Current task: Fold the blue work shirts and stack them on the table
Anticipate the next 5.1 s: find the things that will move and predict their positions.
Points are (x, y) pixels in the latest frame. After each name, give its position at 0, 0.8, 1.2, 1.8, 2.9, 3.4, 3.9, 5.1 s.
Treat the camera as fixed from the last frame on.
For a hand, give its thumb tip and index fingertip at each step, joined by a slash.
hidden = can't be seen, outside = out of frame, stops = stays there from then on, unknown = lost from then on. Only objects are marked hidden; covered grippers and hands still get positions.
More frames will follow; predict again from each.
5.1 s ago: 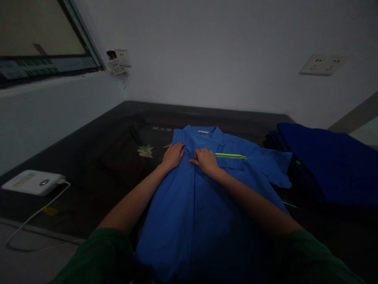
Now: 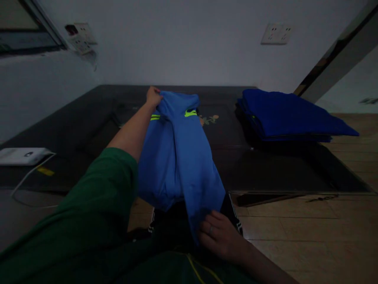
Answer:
light blue work shirt with neon stripes: (180, 154) (178, 149) (177, 153) (175, 150) (176, 150) (177, 145) (177, 145) (180, 150)
right hand: (203, 234)/(203, 242) (178, 214)/(178, 218) (188, 217)/(185, 219) (198, 111)/(200, 116) (192, 111)/(191, 110) (197, 104)/(197, 104) (192, 98)/(193, 100) (184, 118)/(180, 120)

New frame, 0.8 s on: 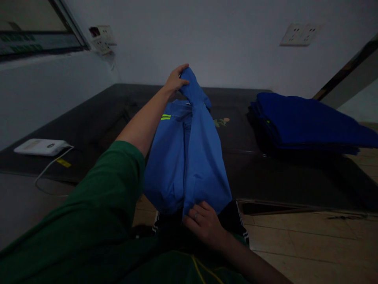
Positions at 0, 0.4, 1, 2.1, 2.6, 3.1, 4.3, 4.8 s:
left hand: (189, 82)/(188, 77) (177, 105)/(179, 94) (199, 172)/(205, 166) (210, 161)/(221, 149) (172, 121)/(181, 114) (174, 119)/(181, 118) (181, 124)/(187, 119) (185, 129)/(188, 128)
right hand: (186, 217)/(186, 222) (197, 222)/(194, 224) (210, 113)/(211, 118) (203, 113)/(202, 112) (209, 106)/(208, 105) (204, 100)/(204, 102) (195, 120)/(191, 121) (190, 121)/(187, 120)

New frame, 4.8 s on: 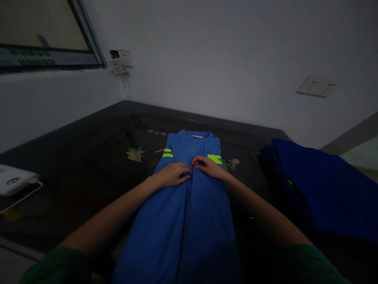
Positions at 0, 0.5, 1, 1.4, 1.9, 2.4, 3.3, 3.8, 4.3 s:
light blue work shirt with neon stripes: (188, 201) (187, 200) (187, 201) (187, 201) (187, 201) (187, 201) (186, 201) (185, 210) (188, 209)
left hand: (188, 177)/(192, 176) (190, 176)/(189, 176) (196, 186)/(198, 172) (201, 189)/(200, 171) (202, 202)/(210, 185) (203, 203)/(209, 186) outside/(137, 283) outside outside
right hand: (196, 166)/(192, 165) (193, 167)/(189, 165) (207, 151)/(206, 146) (205, 150)/(207, 144) (201, 146)/(207, 140) (203, 155)/(199, 147) outside outside outside

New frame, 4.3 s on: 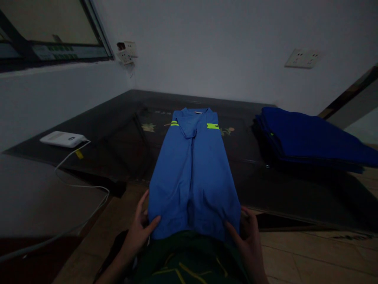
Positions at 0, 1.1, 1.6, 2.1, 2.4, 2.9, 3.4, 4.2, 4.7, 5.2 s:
light blue work shirt with neon stripes: (193, 164) hidden (211, 136) (200, 148) (198, 151) (200, 151) (200, 146) (202, 140) stops

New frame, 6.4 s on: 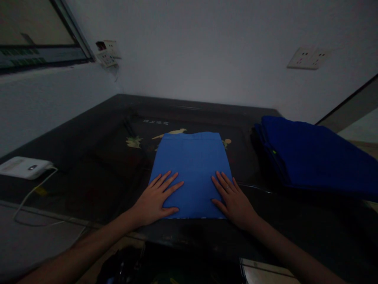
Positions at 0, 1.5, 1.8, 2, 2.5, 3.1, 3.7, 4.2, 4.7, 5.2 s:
light blue work shirt with neon stripes: (191, 174) (194, 175) (245, 161) (317, 148) (324, 157) (327, 158) (323, 157) stops
left hand: (177, 211)/(183, 184) (171, 150)/(173, 149) (217, 125)/(218, 122) (273, 102)/(273, 98) unknown
right hand: (212, 200)/(211, 178) (233, 182)/(232, 157) (297, 159)/(290, 134) outside outside outside unknown

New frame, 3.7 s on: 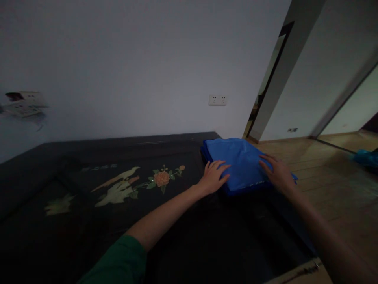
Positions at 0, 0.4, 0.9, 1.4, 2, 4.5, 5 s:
left hand: (229, 176)/(231, 168) (152, 242)/(144, 254) unknown

